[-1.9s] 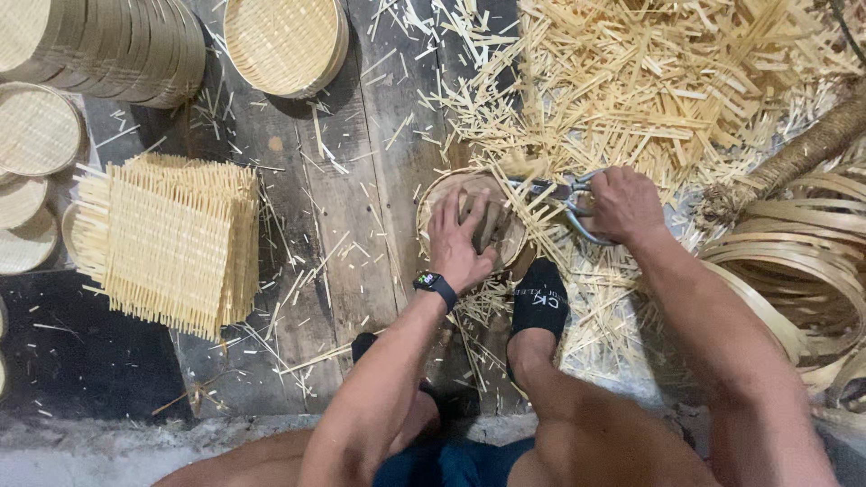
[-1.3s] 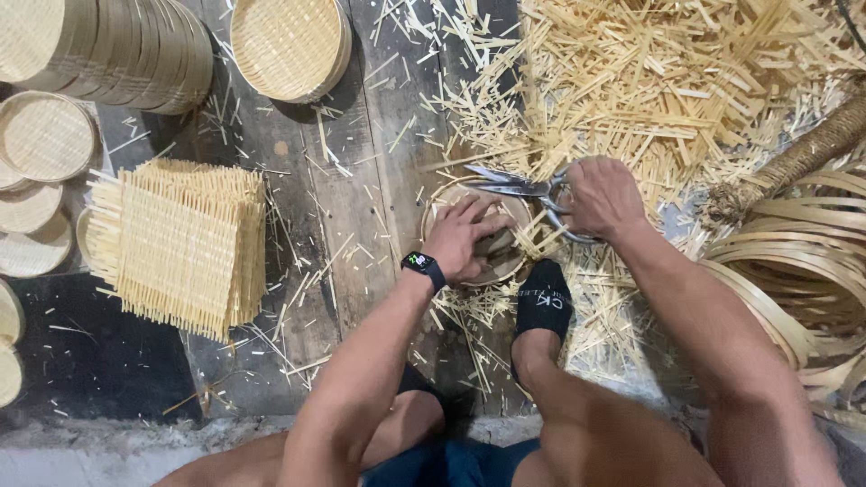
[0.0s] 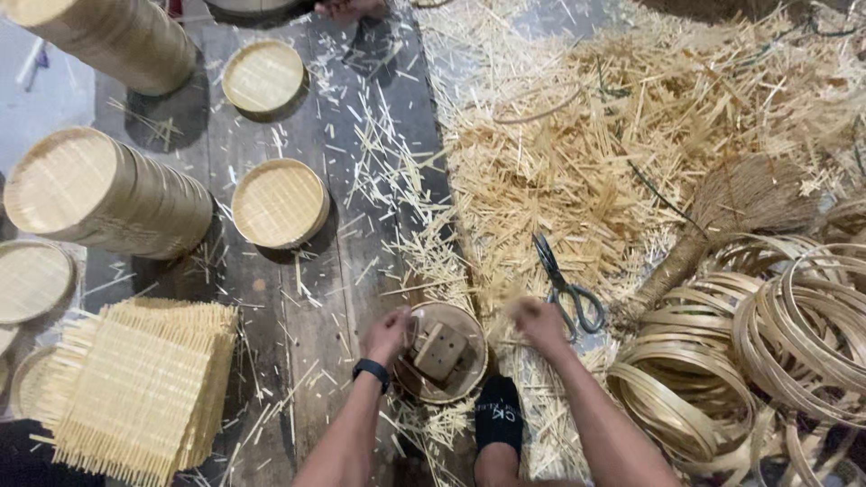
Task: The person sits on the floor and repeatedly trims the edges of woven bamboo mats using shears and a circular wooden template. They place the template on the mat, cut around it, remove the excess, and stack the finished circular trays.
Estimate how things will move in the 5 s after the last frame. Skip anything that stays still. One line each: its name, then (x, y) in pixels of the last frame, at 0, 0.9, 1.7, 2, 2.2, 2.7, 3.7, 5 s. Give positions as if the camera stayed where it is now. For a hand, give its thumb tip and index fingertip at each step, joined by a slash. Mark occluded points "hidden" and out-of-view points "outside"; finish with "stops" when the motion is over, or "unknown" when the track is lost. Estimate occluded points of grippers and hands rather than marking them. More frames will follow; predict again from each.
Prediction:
round wooden template: (440, 352) (451, 351) (440, 327) (431, 329) (444, 322) (515, 346) (511, 370) (444, 310)
round woven bamboo tray: (440, 354) (451, 353) (438, 332) (433, 359) (416, 348) (377, 323) (262, 188) (269, 207)
woven bamboo mat: (129, 395) (129, 395) (129, 395) (129, 395) (129, 395) (129, 395) (129, 395) (127, 362)
left hand: (409, 311)/(402, 312) (408, 339)/(404, 338) (426, 361)/(430, 355) (408, 346)/(404, 331) (422, 326)/(415, 316) (375, 323)/(356, 310) (298, 236)/(302, 221) (150, 376)/(145, 369)
right hand: (511, 309)/(511, 309) (483, 348)/(486, 351) (474, 343)/(474, 343) (460, 335)/(479, 312) (442, 337)/(456, 318) (540, 343)/(529, 342) (533, 365)/(519, 356) (469, 324)/(469, 325)

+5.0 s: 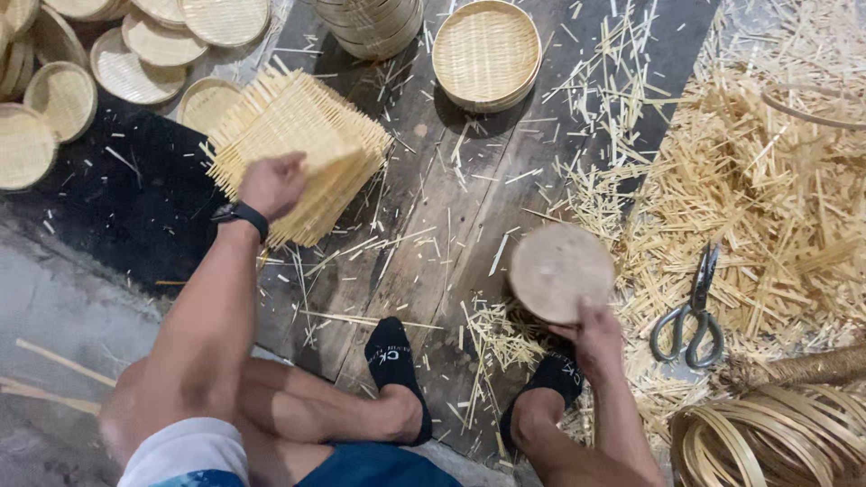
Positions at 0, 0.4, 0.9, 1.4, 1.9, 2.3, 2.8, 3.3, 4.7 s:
woven bamboo mat: (295, 149) (532, 222) (531, 268) (517, 287) (535, 296) stops
thin bamboo hoop: hidden hidden hidden hidden outside outside (673, 359) (575, 328) (527, 278)
left hand: (303, 172)/(300, 162) (500, 282)/(522, 271) (480, 256)/(474, 245) (464, 276)/(458, 265) (431, 249)/(421, 232) (403, 213)/(382, 190) (587, 252)/(610, 275) (537, 232)/(525, 257) (479, 256)/(473, 245)
right hand: (585, 302)/(579, 302) (619, 294)/(592, 288) (573, 293)/(582, 291) (558, 309)/(574, 305) outside outside outside/(731, 463) (668, 272)/(668, 310) (580, 294)/(588, 287)

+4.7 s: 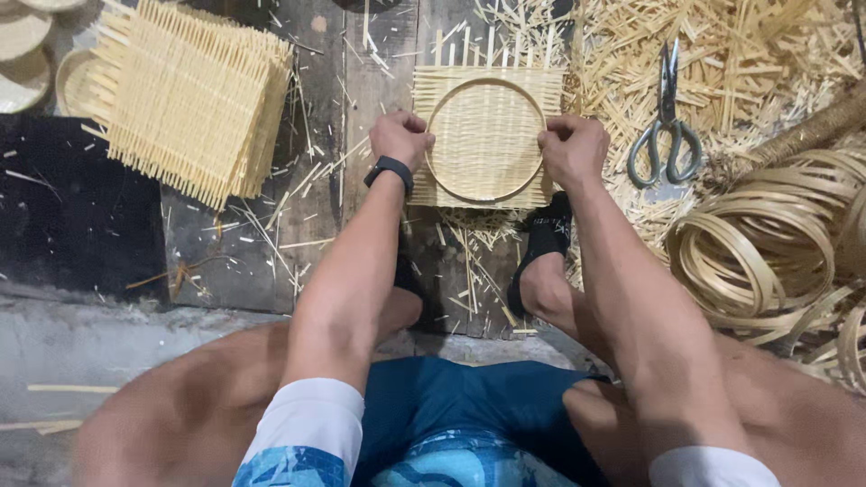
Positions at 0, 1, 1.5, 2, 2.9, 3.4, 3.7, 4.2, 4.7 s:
metal shears: (666, 124) (666, 124) (666, 124) (666, 124) (667, 114) (652, 153) (630, 191) (578, 163) (562, 153)
round wooden template: hidden hidden hidden hidden (480, 147) (497, 144) (499, 155) (503, 148) (509, 157)
woven bamboo mat: (487, 138) (487, 138) (507, 113) (489, 143) (485, 142) (499, 132) (503, 144) (505, 144) (513, 150)
left hand: (430, 136)/(421, 127) (440, 141)/(429, 131) (491, 83)/(495, 85) (493, 74)/(491, 80) (465, 218)/(476, 186) (517, 175)/(506, 121) (519, 194)/(520, 137) (530, 161)/(490, 114) (521, 185)/(521, 124)
right hand: (543, 134)/(549, 125) (536, 132)/(557, 102) (459, 193)/(459, 142) (514, 76)/(521, 100) (638, 147)/(660, 142) (638, 185)/(660, 173) (609, 195)/(625, 203) (584, 177)/(610, 170) (588, 172)/(612, 167)

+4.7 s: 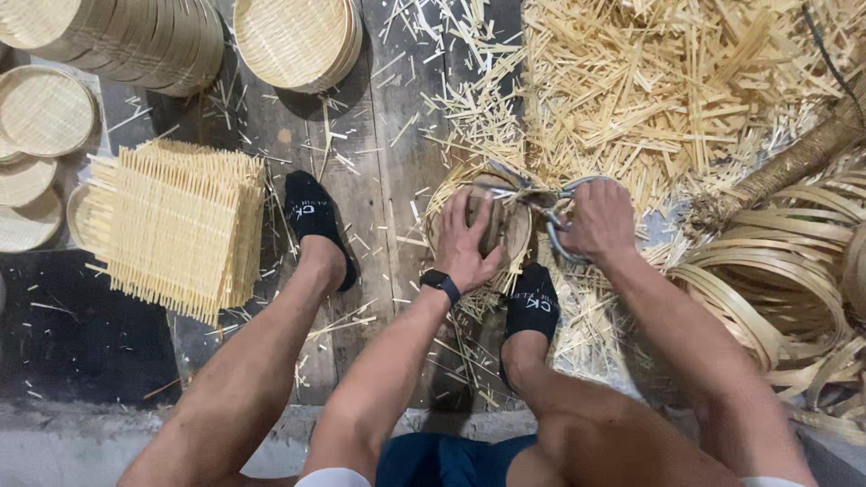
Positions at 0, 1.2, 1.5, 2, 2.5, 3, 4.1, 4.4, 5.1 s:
metal shears: (541, 203) (531, 198) (531, 197) (537, 200) (548, 204) (540, 195) (624, 180) stops
left hand: (500, 248)/(488, 193) (497, 250)/(492, 208) (482, 269)/(493, 226) (498, 240)/(476, 197) (489, 246)/(458, 193) (512, 240)/(493, 198) (473, 179)/(467, 185) (489, 184)/(474, 181) (440, 228)/(440, 229)
right hand: (571, 219)/(594, 211) (566, 208)/(586, 207) (551, 209)/(576, 198) (567, 203)/(579, 200) (565, 214)/(584, 195) (558, 216)/(586, 188) (534, 220)/(542, 206) (518, 210)/(527, 213) (526, 226)/(528, 232)

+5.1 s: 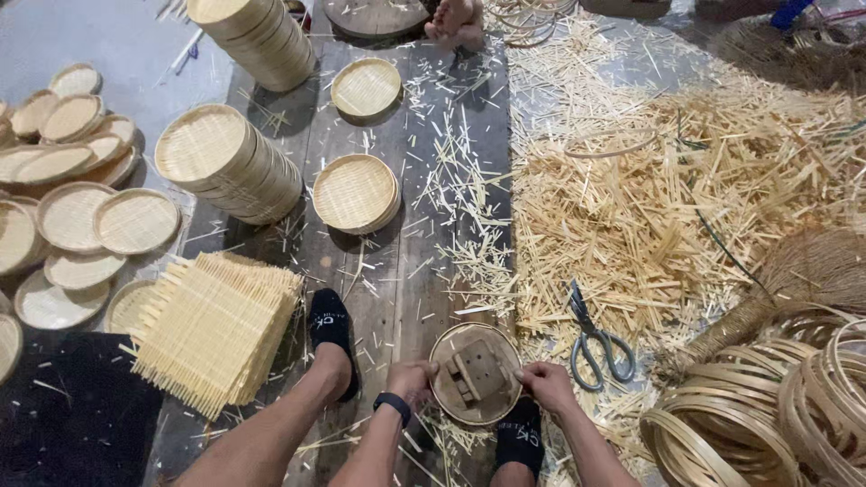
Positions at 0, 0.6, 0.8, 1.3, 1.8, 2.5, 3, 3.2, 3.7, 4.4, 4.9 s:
round wooden template: (475, 372) (464, 351) (459, 350) (490, 343) (584, 360) (581, 374) (582, 380) (579, 371) (461, 342) (454, 345) (454, 345)
woven bamboo mat: (475, 375) (467, 352) (461, 351) (450, 342) (438, 332) (355, 189) (355, 190) (352, 186) (352, 186) (359, 190) (363, 190)
left hand: (436, 364)/(435, 366) (455, 383)/(458, 378) (439, 369)/(441, 365) (471, 335)/(474, 322) (418, 313)/(408, 302) (369, 238)/(378, 220) (369, 233)/(377, 217) (379, 230)/(366, 206) (434, 333)/(430, 320) (314, 202)/(328, 203) (317, 195)/(333, 205)
right hand: (512, 370)/(514, 375) (497, 372)/(497, 377) (497, 366)/(497, 371) (496, 354)/(508, 344) (577, 363)/(617, 349) (576, 384)/(621, 357) (578, 397)/(621, 368) (580, 381)/(622, 358) (498, 343)/(505, 348) (389, 176)/(403, 179) (407, 183)/(403, 177)

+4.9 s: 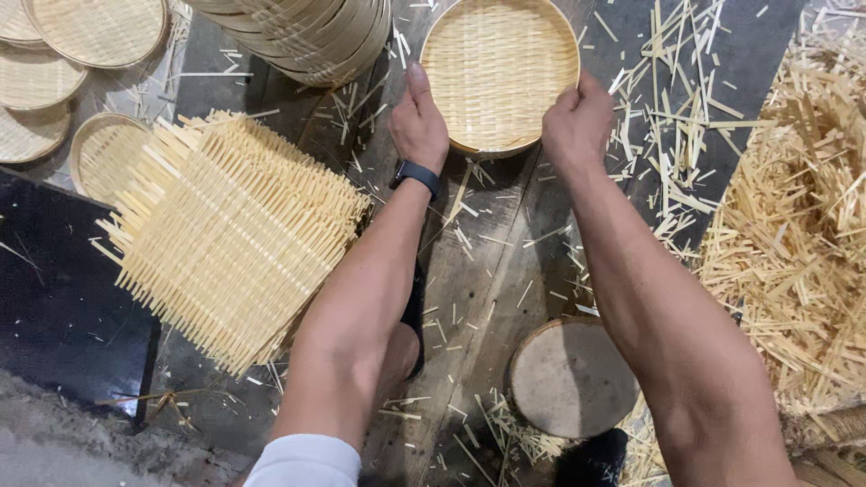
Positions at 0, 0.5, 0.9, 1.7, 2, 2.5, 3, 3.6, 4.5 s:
woven bamboo mat: (499, 73) (491, 93) stops
woven bamboo mat: (230, 243) (230, 243) (220, 233) (581, 387) (576, 378) (564, 391) (588, 412) stops
left hand: (416, 57)/(426, 70) (419, 61)/(378, 36) (322, 281)/(276, 211) (543, 430)/(557, 408) (493, 329)/(486, 313) (464, 323)/(452, 315) (467, 295)/(429, 263) outside (713, 467)/outside
right hand: (573, 80)/(564, 62) (610, 89)/(598, 98) (713, 435)/(708, 411) (615, 358)/(617, 346) (601, 368)/(606, 359) (781, 472)/(805, 471) outside outside outside

